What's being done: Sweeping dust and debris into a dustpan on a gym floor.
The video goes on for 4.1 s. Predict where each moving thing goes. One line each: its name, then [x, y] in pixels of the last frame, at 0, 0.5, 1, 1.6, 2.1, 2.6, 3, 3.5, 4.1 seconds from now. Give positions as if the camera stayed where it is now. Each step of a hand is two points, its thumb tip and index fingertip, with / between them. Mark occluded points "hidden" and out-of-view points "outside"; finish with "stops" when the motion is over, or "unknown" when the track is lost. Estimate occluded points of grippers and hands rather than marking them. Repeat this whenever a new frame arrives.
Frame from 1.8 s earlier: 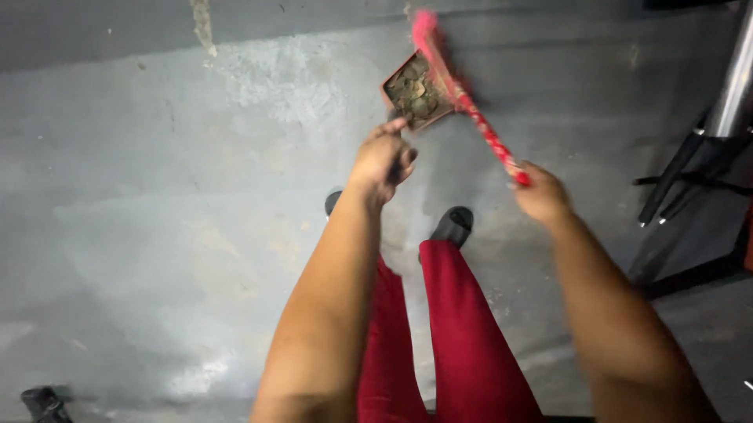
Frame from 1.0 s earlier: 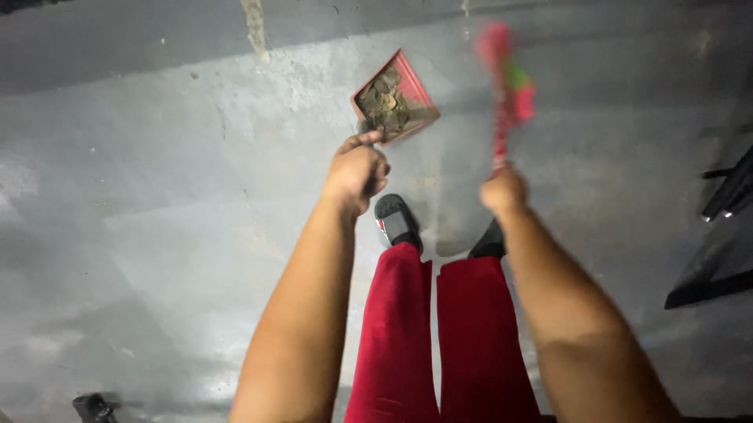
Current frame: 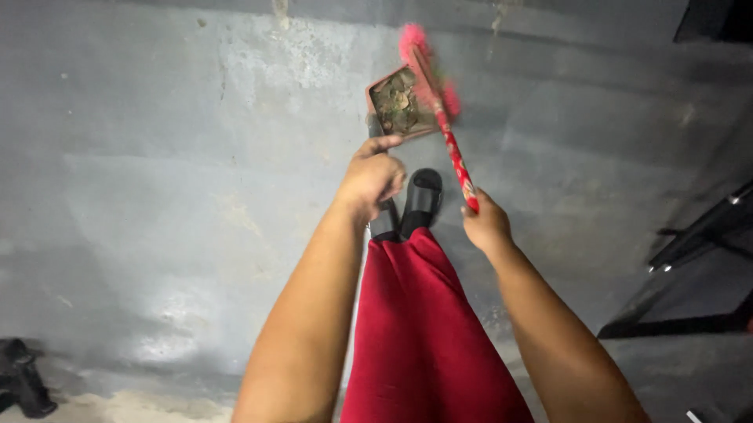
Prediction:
red dustpan with long black handle: [398, 105] [363, 48] [361, 39] [320, 36] [212, 12] outside outside outside outside
pink broom with red patterned handle: [438, 108] [621, 103] [434, 55] [492, 54] [497, 75] [476, 36] outside outside outside
left hand: [393, 176]/[394, 139] [355, 118]/[355, 83] [359, 82]/[354, 51] [359, 77]/[356, 48] [171, 120]/[185, 76] outside outside outside outside
right hand: [467, 207]/[479, 187] [625, 162]/[630, 166] [482, 144]/[485, 123] [503, 127]/[507, 126] [516, 176]/[526, 149] [453, 133]/[453, 130] [378, 111]/[383, 87] [331, 95]/[339, 77] [344, 75]/[357, 58]

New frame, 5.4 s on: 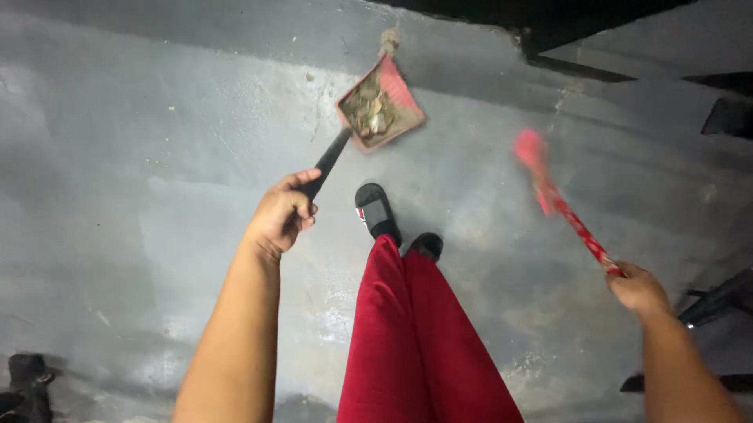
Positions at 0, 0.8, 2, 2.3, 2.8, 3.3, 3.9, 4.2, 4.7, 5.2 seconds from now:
red dustpan with long black handle: [374, 112] [368, 141] [281, 115] [224, 49] [210, 28] [195, 27] [182, 42] [156, 78] [167, 88] [169, 84]
pink broom with red patterned handle: [551, 197] [467, 97] [467, 162] [493, 176] [337, 52] [421, 60] [327, 87] [415, 113] [244, 103] [316, 64]
left hand: [310, 211]/[321, 175] [355, 190]/[352, 158] [245, 199]/[256, 164] [214, 136]/[226, 107] [214, 76]/[221, 54] [216, 81]/[223, 58] [150, 139]/[172, 116] [122, 178]/[145, 152] [199, 164]/[209, 146] [190, 158]/[200, 140]
right hand: [607, 273]/[612, 267] [464, 162]/[470, 152] [492, 263]/[498, 257] [502, 211]/[504, 220] [363, 131]/[366, 117] [438, 130]/[449, 119] [383, 173]/[392, 153] [426, 159]/[439, 175] [292, 172]/[300, 161] [330, 142]/[337, 132]

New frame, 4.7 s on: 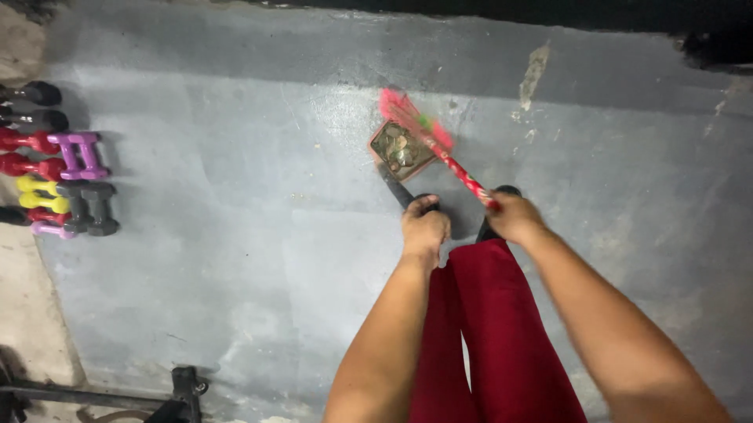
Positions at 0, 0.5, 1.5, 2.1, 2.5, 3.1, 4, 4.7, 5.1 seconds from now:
red dustpan with long black handle: [401, 149] [404, 146] [362, 160] [367, 156] [365, 156] [364, 150] [354, 151] [518, 175] [653, 243]
pink broom with red patterned handle: [435, 146] [504, 99] [451, 99] [509, 93] [413, 150] [504, 70] [406, 90] [608, 265] [578, 370]
left hand: [440, 219]/[438, 199] [432, 215]/[429, 193] [395, 240]/[390, 216] [399, 251]/[393, 226] [382, 243]/[378, 216] [363, 225]/[357, 198] [353, 215]/[348, 189] [397, 281]/[411, 242] [542, 293]/[548, 261]
right hand: [493, 210]/[495, 197] [520, 175]/[524, 163] [484, 175]/[489, 167] [530, 179]/[537, 165] [498, 229]/[500, 207] [498, 128]/[503, 126] [450, 163]/[450, 144] [588, 360]/[592, 353] [537, 407]/[533, 408]

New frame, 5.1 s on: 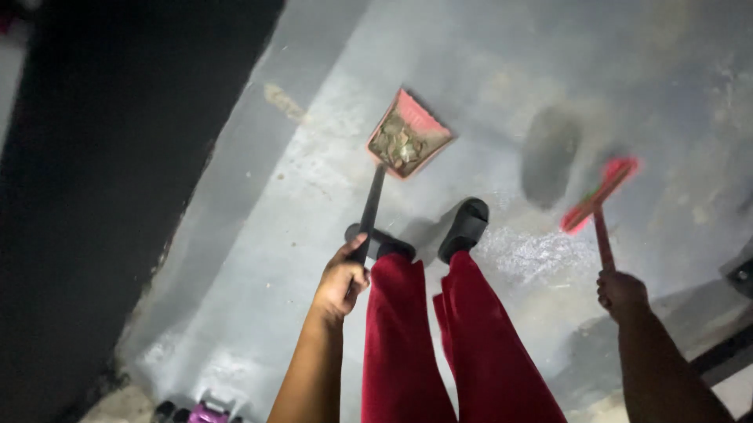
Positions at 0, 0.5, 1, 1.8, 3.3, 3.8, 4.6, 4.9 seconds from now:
red dustpan with long black handle: [404, 141] [485, 102] [495, 103] [497, 91] outside outside outside outside
pink broom with red patterned handle: [599, 207] [618, 167] [525, 109] [527, 57] [720, 228] outside outside outside
left hand: [361, 279]/[365, 240] [481, 186]/[461, 163] [501, 170]/[485, 149] [483, 178]/[472, 153] outside outside/[738, 95] outside outside
right hand: [602, 275]/[600, 279] [597, 196]/[603, 191] [539, 207]/[546, 181] [531, 151]/[539, 130] [684, 241]/[679, 248] outside outside outside

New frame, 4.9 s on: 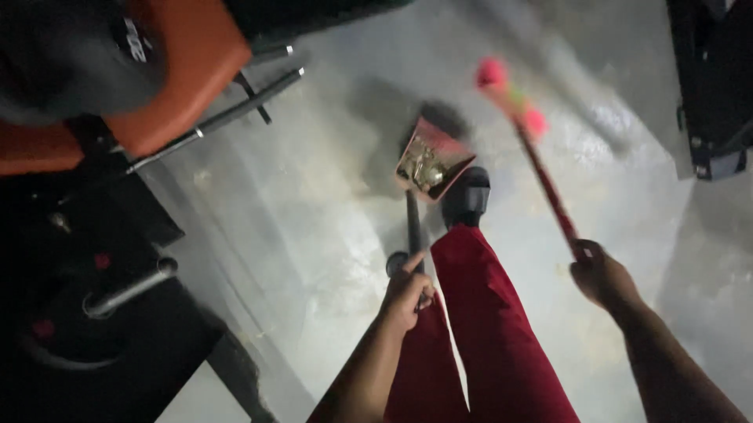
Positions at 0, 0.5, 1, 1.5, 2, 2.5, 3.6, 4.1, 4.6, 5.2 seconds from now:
red dustpan with long black handle: [429, 166] [428, 24] outside [425, 0] [424, 8] outside outside outside outside outside
pink broom with red patterned handle: [522, 132] [616, 107] outside outside [448, 30] [574, 58] [638, 40] [615, 73] outside outside
left hand: [428, 284]/[426, 252] [445, 109]/[436, 99] [470, 58]/[453, 56] [473, 53]/[459, 52] [474, 73]/[466, 68] [461, 85]/[440, 42] outside outside outside outside
right hand: [574, 259]/[579, 243] [643, 171]/[641, 173] [558, 4]/[563, 2] [580, 77]/[580, 69] [512, 97]/[518, 85] [591, 140]/[599, 155] [652, 134]/[652, 136] [625, 96]/[627, 104] outside outside

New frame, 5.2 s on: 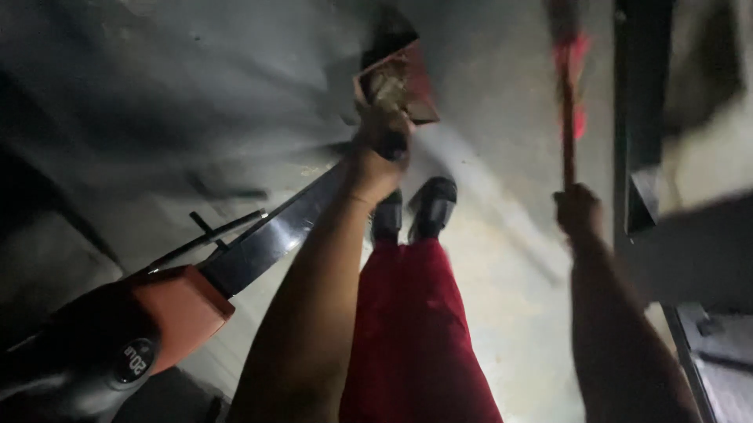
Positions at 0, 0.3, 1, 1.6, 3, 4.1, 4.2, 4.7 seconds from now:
red dustpan with long black handle: [394, 85] [389, 90] [386, 17] outside [406, 71] outside outside [631, 328]
pink broom with red patterned handle: [569, 106] [439, 108] [588, 208] outside [585, 168] outside outside outside
left hand: [408, 138]/[408, 129] [405, 146]/[406, 131] [368, 87]/[361, 75] [395, 45]/[392, 38] [363, 141]/[345, 126] [621, 421]/[608, 404] [616, 409]/[611, 395] [626, 299]/[641, 288]
right hand: [550, 195]/[561, 197] [471, 216]/[479, 197] [578, 260]/[586, 253] [525, 54]/[542, 30] [621, 328]/[632, 304] outside outside outside

